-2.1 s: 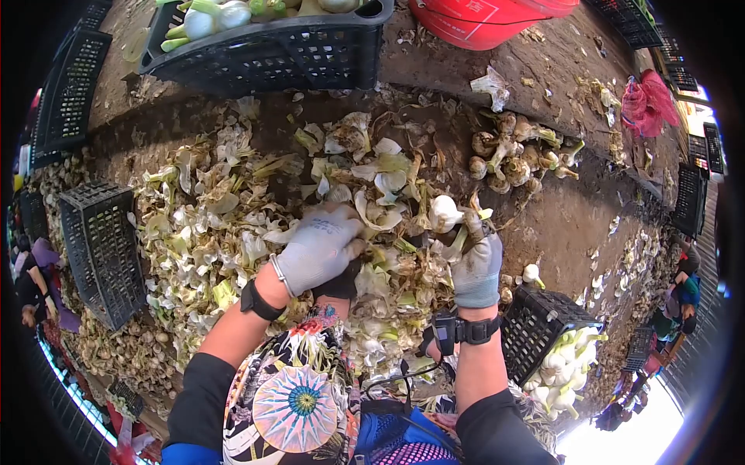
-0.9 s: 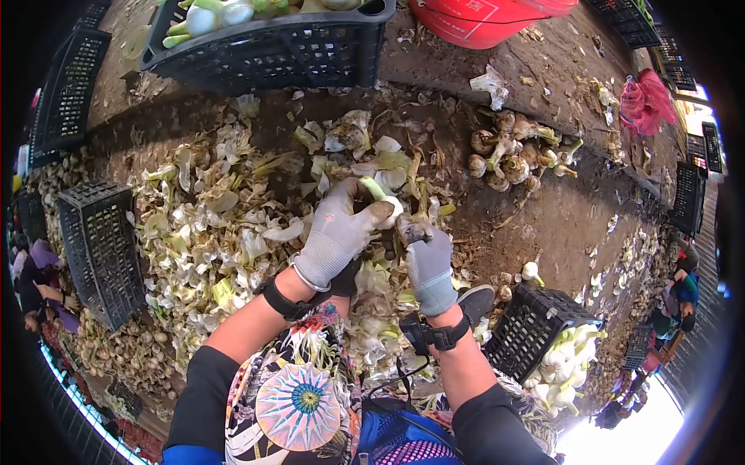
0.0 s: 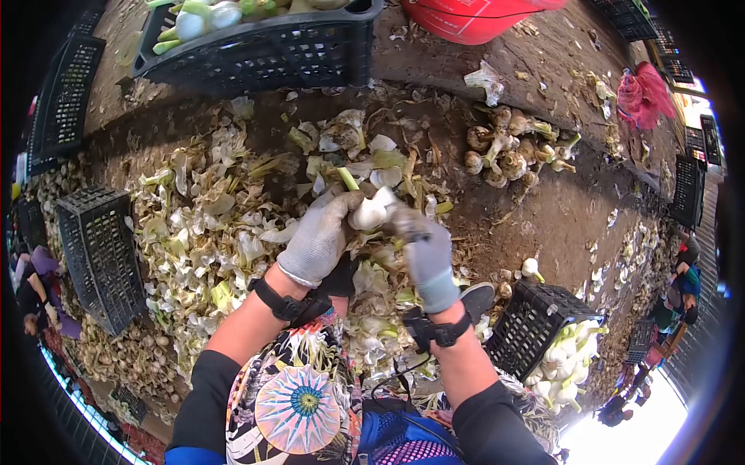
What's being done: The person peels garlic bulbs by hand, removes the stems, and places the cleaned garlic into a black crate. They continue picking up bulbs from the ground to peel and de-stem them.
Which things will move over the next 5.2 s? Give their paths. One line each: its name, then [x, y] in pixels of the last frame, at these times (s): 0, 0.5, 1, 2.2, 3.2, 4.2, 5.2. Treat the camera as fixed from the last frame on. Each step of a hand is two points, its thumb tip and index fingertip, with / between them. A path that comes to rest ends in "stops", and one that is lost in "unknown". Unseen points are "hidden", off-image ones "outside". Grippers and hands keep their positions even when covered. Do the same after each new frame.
garlic bulb: [474, 163] [473, 155] [408, 172] [391, 195] [432, 211] [379, 209] [376, 209]
right hand: [400, 230]/[396, 222] [464, 179]/[478, 154] [409, 195]/[422, 157] [411, 206]/[407, 190] [461, 210]/[451, 201] [406, 235]/[400, 220] [407, 233]/[402, 216]

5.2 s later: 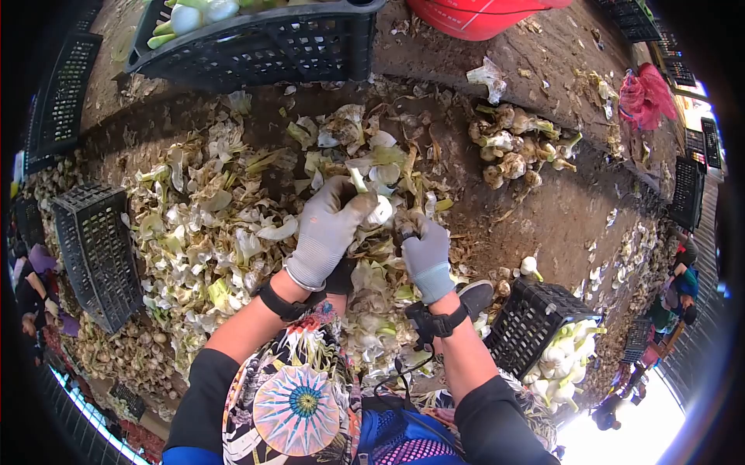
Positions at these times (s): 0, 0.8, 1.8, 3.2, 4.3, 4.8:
garlic bulb: hidden hidden [398, 196] [389, 204] [372, 192] [375, 199]
left hand: [372, 198]/[367, 191] [121, 0]/outside [390, 200]/[399, 178] [366, 186]/[393, 192] [364, 189]/[374, 174] [365, 203]/[368, 183]
right hand: [407, 231]/[402, 214] [486, 175]/[494, 159] [435, 205]/[428, 188] [427, 210]/[427, 187] [392, 194]/[383, 206] [400, 203]/[391, 202]

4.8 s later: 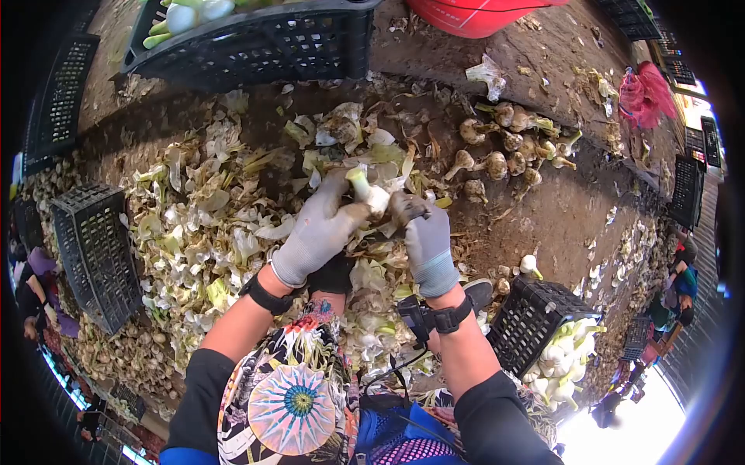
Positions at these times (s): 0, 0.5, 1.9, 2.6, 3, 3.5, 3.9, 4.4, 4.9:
garlic bulb: [372, 198] [366, 203] [361, 194] [363, 202] [375, 210] [358, 203] [381, 201] [308, 29] hidden
garlic bulb: [463, 159] [463, 159] [463, 159] [463, 159] [463, 159] [463, 159] [463, 159] [430, 168] [396, 178]
left hand: [363, 202]/[365, 182] [342, 191]/[356, 177] [359, 179]/[357, 170] [361, 190]/[351, 183] [368, 195]/[358, 192] [367, 194]/[364, 197] [350, 185]/[374, 189] [332, 88]/[344, 41] [403, 192]/[390, 153]
right hand: [398, 202]/[390, 200] [396, 221]/[388, 218] [380, 213]/[382, 187] [407, 213]/[405, 193] [395, 202]/[401, 176] [396, 199]/[415, 162] [399, 228]/[397, 205] [461, 168]/[453, 148] [422, 176]/[417, 171]

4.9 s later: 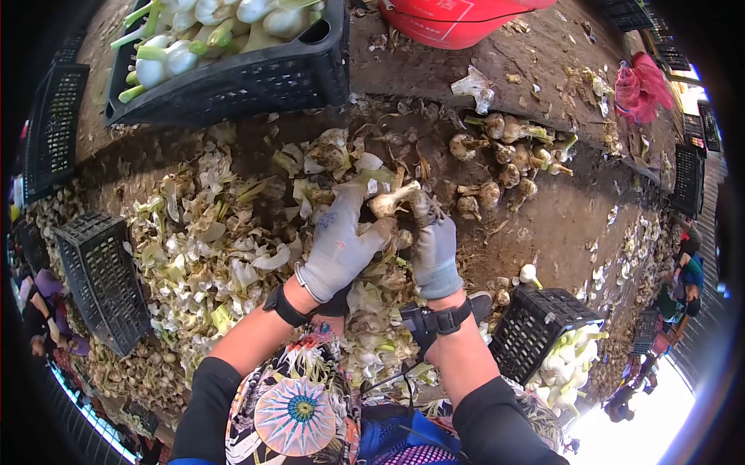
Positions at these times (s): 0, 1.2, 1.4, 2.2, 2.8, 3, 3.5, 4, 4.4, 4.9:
garlic bulb: [384, 205] [373, 259] [372, 256] [303, 258] hidden hidden hidden hidden hidden hidden
garlic bulb: [468, 206] [468, 206] [468, 206] [468, 206] [468, 206] [466, 204] [392, 237] [387, 252] [381, 245] [373, 257]
left hand: [388, 224]/[373, 184] [371, 233]/[386, 254] [368, 234]/[388, 246] [279, 250]/[298, 243] [297, 210]/[310, 215] [386, 213]/[387, 202] [399, 255]/[402, 210] [400, 273]/[395, 222] [390, 260]/[388, 221] [359, 224]/[388, 234]
right hand: [408, 203]/[404, 198] [409, 239]/[398, 215] [409, 246]/[404, 222] [410, 266]/[408, 249] [497, 219]/[500, 205] [467, 221]/[478, 192] [410, 237]/[411, 218] [397, 240]/[402, 227] [402, 252]/[405, 227] [420, 246]/[415, 228]

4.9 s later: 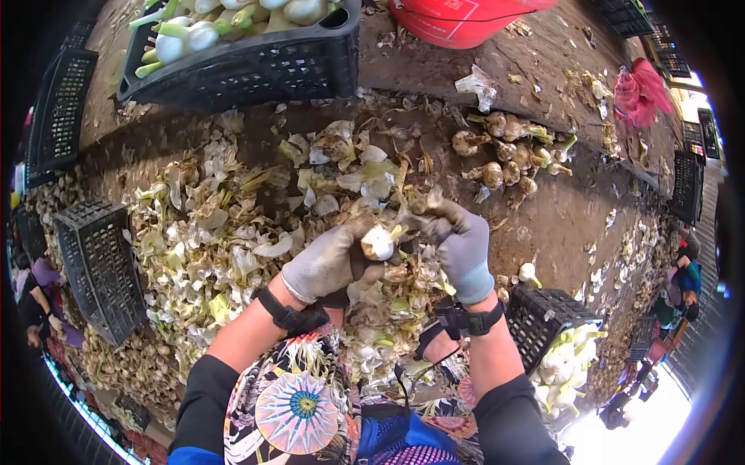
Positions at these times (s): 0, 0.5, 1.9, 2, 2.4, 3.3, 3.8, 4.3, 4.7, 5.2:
garlic bulb: [377, 243] [374, 262] [389, 240] [397, 243] [399, 229] [379, 243] [403, 244] [397, 244] [390, 248] [372, 226]
left hand: [364, 209]/[392, 221] [378, 234]/[396, 245] [380, 242]/[382, 223] [370, 236]/[366, 225] [387, 244]/[376, 246] [361, 234]/[352, 229] [322, 214]/[326, 195] [374, 267]/[389, 249] [384, 241]/[392, 211] [370, 228]/[371, 210]
right hand: [423, 235]/[419, 217] [414, 236]/[417, 215] [412, 250]/[418, 228] [418, 247]/[422, 226] [417, 249]/[426, 226] [410, 269]/[409, 244] [428, 253]/[434, 234] [430, 239]/[426, 227] [428, 239]/[422, 224] [395, 229]/[391, 231]

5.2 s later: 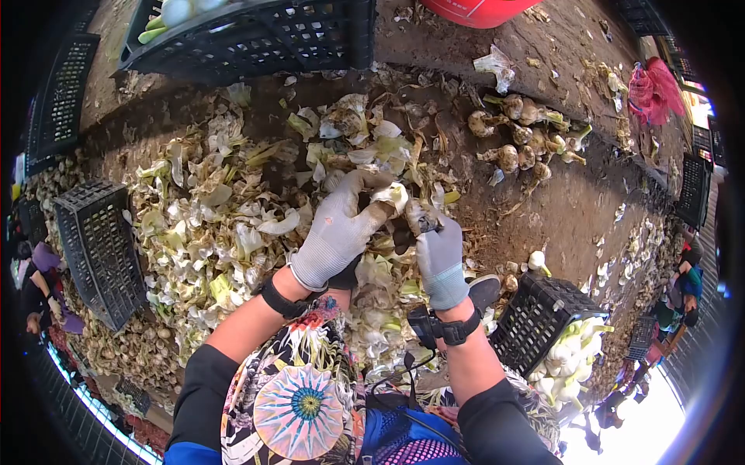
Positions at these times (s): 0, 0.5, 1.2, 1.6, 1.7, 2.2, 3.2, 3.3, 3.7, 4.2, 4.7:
garlic bulb: [390, 200] [386, 201] [365, 208] [364, 217] [361, 215] [361, 210] [348, 220] [351, 224] [342, 214] [346, 212] [338, 210]
left hand: [385, 204]/[387, 185] [384, 204]/[384, 184] [349, 183]/[372, 184] [359, 194]/[376, 190] [362, 197]/[377, 191] [358, 193]/[371, 178] [352, 198]/[370, 189] [347, 195]/[366, 194] [327, 178]/[357, 183] [341, 183]/[353, 182] [326, 181]/[351, 189]
right hand: [411, 206]/[405, 209] [408, 224]/[408, 208] [393, 212]/[390, 222] [384, 206]/[372, 218] [380, 208]/[371, 220] [374, 231]/[368, 222] [383, 235]/[371, 217] [379, 247]/[369, 235] [384, 240]/[375, 221] [367, 239]/[356, 220] [383, 233]/[374, 206]

